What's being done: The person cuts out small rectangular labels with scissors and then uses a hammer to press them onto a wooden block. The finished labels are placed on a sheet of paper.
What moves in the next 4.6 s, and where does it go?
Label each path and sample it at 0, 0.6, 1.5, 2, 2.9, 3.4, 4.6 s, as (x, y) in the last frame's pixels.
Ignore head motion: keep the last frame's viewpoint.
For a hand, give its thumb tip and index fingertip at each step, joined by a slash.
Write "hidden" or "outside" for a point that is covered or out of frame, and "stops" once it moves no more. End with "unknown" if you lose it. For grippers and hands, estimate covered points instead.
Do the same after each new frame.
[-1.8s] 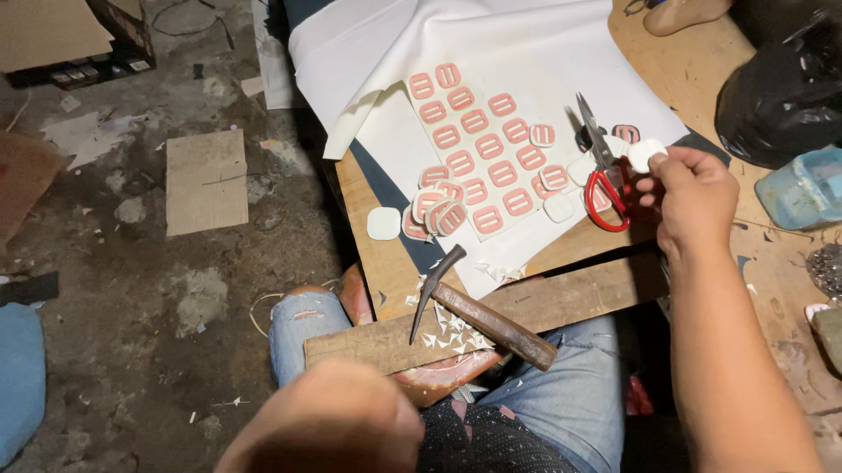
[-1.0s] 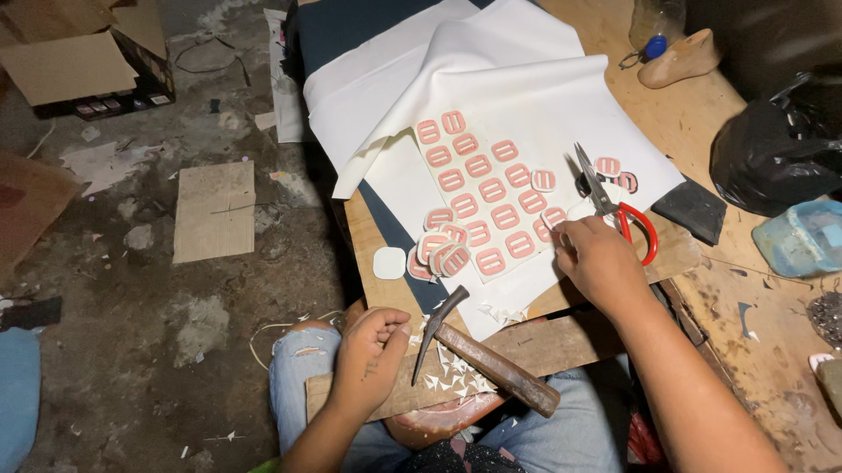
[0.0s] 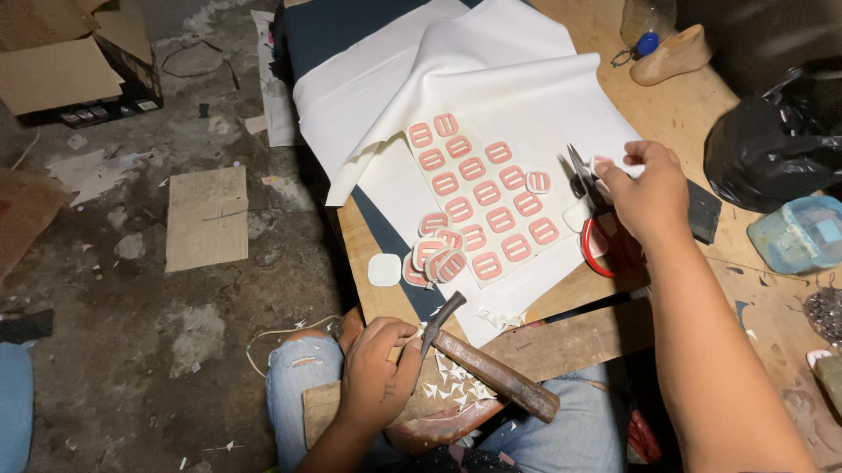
hammer with wooden handle: (479, 363) (476, 359) (452, 340) stops
pink and white buckle label: (384, 269) (388, 271) (444, 378) (450, 393) (438, 377) (439, 363) (435, 375)
left hand: (414, 343)/(411, 334) (387, 284)/(376, 240) (441, 380)/(453, 370) (447, 391)/(452, 379) (441, 386)/(441, 362) (439, 376)/(432, 348) (434, 380)/(443, 367)
right hand: (599, 169)/(628, 154) (486, 383)/(492, 353) (473, 364)/(466, 364) (470, 368)/(472, 372) (470, 361)/(464, 368) (471, 356)/(467, 352) (466, 357)/(459, 364)

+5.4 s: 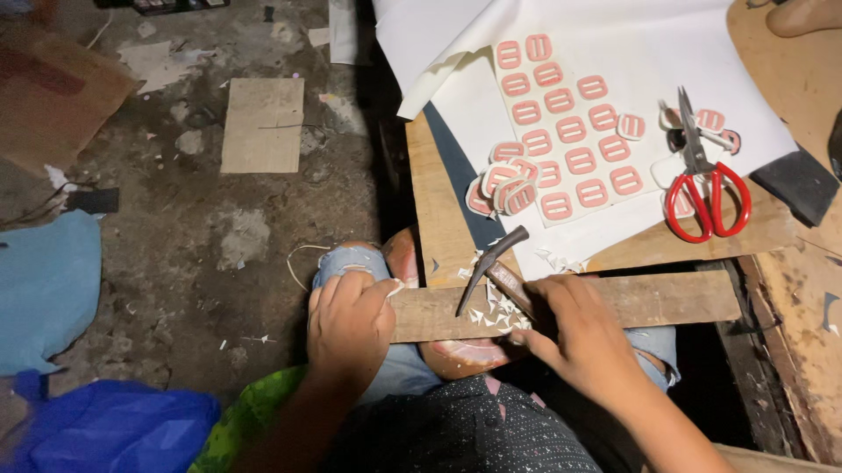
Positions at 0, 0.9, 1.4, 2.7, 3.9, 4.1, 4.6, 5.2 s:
hammer with wooden handle: (517, 292) (497, 250) (394, 217) (395, 218) (388, 239) (385, 216) (380, 243) (374, 238)
pink and white buckle label: (393, 288) (357, 298) (372, 296) (385, 292) stops
left hand: (395, 302)/(399, 286) (362, 297)/(360, 286) (370, 296)/(378, 285) (375, 286)/(378, 281) (378, 285)/(381, 280) stops
right hand: (524, 332)/(533, 288) (482, 274)/(482, 260) (408, 270)/(418, 244) (409, 270)/(427, 245) (409, 283)/(418, 255) (409, 268)/(416, 241) (407, 283)/(419, 263) (410, 279)/(421, 256)

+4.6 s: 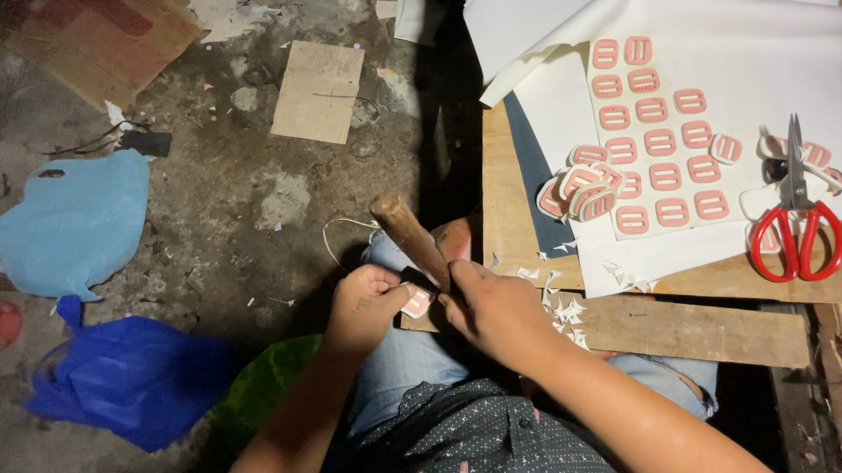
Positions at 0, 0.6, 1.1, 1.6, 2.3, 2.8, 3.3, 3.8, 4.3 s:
hammer with wooden handle: (418, 250) (412, 242) (429, 239) (440, 230) (423, 213) (423, 213) (421, 217) (424, 215) (430, 218)
right hand: (441, 300)/(458, 279) (445, 295)/(462, 271) (454, 292)/(470, 271) (456, 289)/(473, 265) (447, 271)/(461, 248) (449, 272)/(464, 249) (451, 274)/(465, 251) (453, 271)/(466, 246) (454, 273)/(472, 252)

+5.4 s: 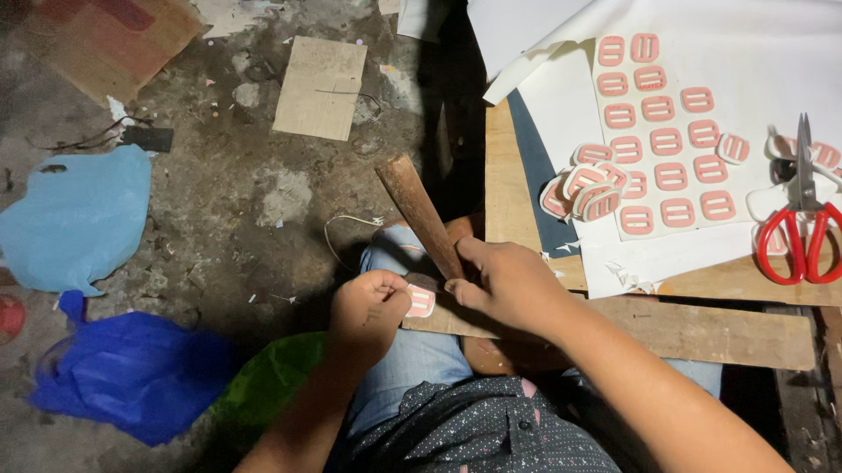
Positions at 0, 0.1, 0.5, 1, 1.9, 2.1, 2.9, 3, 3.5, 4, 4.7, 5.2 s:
hammer with wooden handle: (425, 227) (425, 235) (426, 234) (430, 244) (400, 235) (405, 252) (427, 236) (427, 241) (429, 240) (421, 238) (427, 242) (421, 239)
right hand: (452, 290)/(471, 266) (454, 294)/(473, 270) (447, 294)/(466, 273) (446, 300)/(467, 281) (441, 287)/(453, 264) (453, 294)/(464, 271) (454, 290)/(471, 269) (458, 294)/(473, 271) (459, 295)/(473, 270) (459, 292)/(473, 270) (458, 295)/(475, 277) (459, 291)/(472, 269)

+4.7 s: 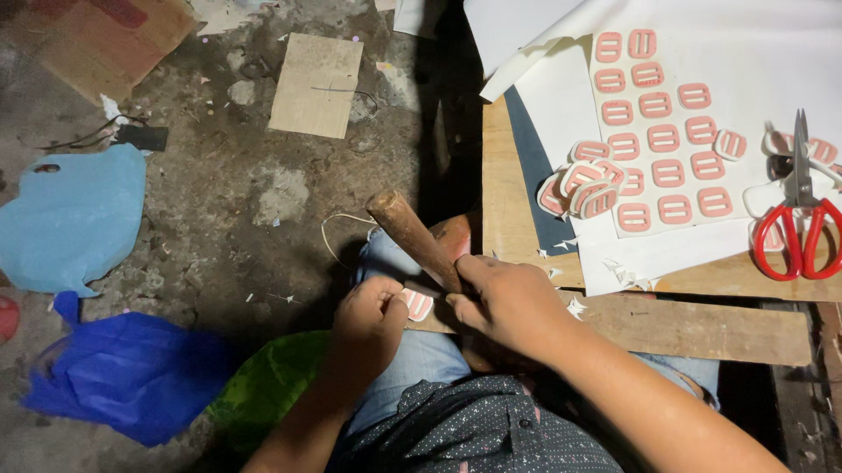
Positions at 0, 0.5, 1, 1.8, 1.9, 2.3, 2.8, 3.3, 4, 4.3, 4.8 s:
hammer with wooden handle: (421, 247) (414, 244) (414, 244) (431, 236) (450, 220) (676, 237) (538, 315) (465, 305) stops
left hand: (400, 298)/(402, 298) (410, 296)/(413, 296) (411, 303)/(406, 297) (415, 301)/(407, 291) (413, 300)/(406, 293) (414, 303)/(406, 299) (415, 302)/(394, 282) (424, 300)/(397, 280) (407, 300)/(405, 284) stops
right hand: (453, 302)/(471, 282) (454, 298)/(468, 275) (457, 298)/(470, 277) (460, 292)/(477, 266) (466, 280)/(480, 259) (616, 236)/(631, 196) (541, 327)/(525, 283) (466, 327)/(464, 300) (465, 331)/(467, 312) stops

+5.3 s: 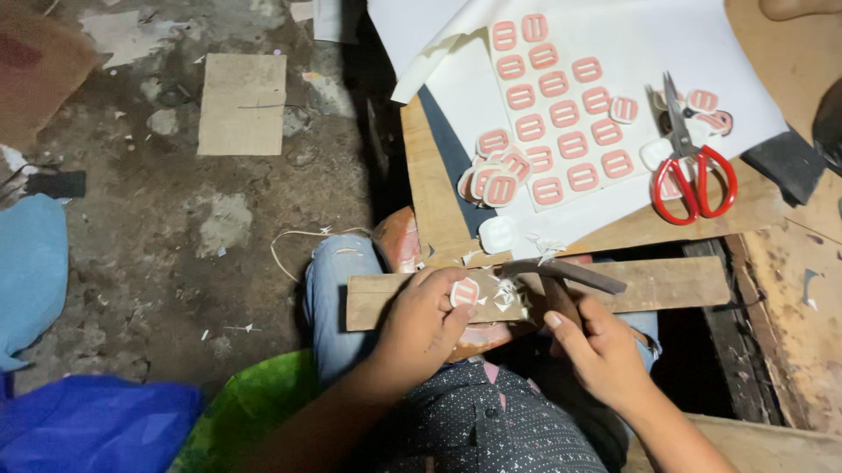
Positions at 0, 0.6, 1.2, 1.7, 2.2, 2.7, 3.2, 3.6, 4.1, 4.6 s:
hammer with wooden handle: (562, 302) (521, 306) (528, 311) (533, 320) (536, 332) (559, 320) (577, 355) (587, 340) (604, 330) (559, 309)
pink and white buckle label: (464, 293) (477, 297) (477, 298) (477, 300) (476, 295) (459, 285) (476, 300) (488, 329) (504, 326) (495, 306)
left hand: (461, 306)/(458, 273) (481, 312)/(467, 279) (495, 314)/(460, 286) (481, 318)/(471, 283) (493, 317)/(465, 288) (452, 291)/(461, 285) (477, 296)/(489, 298) (490, 324)/(500, 328) (503, 328)/(512, 329) (486, 316)/(500, 307)
right hand: (550, 321)/(554, 321) (523, 325)/(528, 302) (525, 335)/(528, 310) (532, 338)/(534, 315) (526, 344)/(531, 330) (557, 347)/(573, 304) (587, 336)/(564, 307) (592, 354)/(572, 350) (590, 338)/(582, 316) (551, 329)/(564, 286)

